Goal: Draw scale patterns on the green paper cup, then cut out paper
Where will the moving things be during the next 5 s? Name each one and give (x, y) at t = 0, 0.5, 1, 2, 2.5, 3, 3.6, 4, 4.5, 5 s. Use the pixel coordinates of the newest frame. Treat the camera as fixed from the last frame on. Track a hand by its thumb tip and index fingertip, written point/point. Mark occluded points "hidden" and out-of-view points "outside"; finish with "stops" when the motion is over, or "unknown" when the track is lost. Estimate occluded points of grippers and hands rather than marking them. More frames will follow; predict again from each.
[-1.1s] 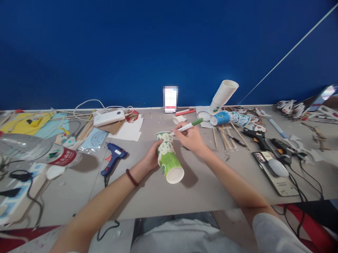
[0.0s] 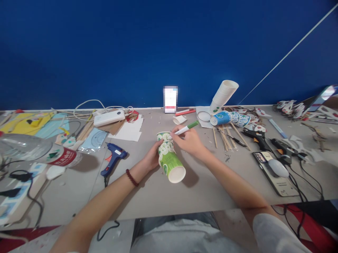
green and white paper cup craft: (170, 157) (165, 157) (162, 157) (169, 158) stops

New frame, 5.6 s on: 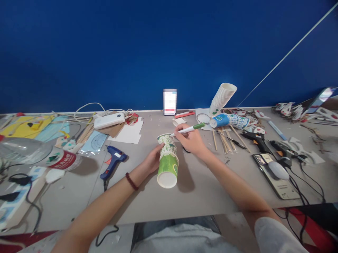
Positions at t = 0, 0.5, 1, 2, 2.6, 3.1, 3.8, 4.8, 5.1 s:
white marker with green cap: (190, 129) (189, 130) (189, 128) (185, 133) (183, 134) (184, 134) (184, 134) (186, 133) (187, 132)
right hand: (176, 133)/(176, 134) (175, 135)/(175, 136) (175, 133)/(175, 135) (171, 135)/(171, 137) (171, 137)/(170, 138) (171, 138)/(171, 140) (172, 136)/(171, 137) stops

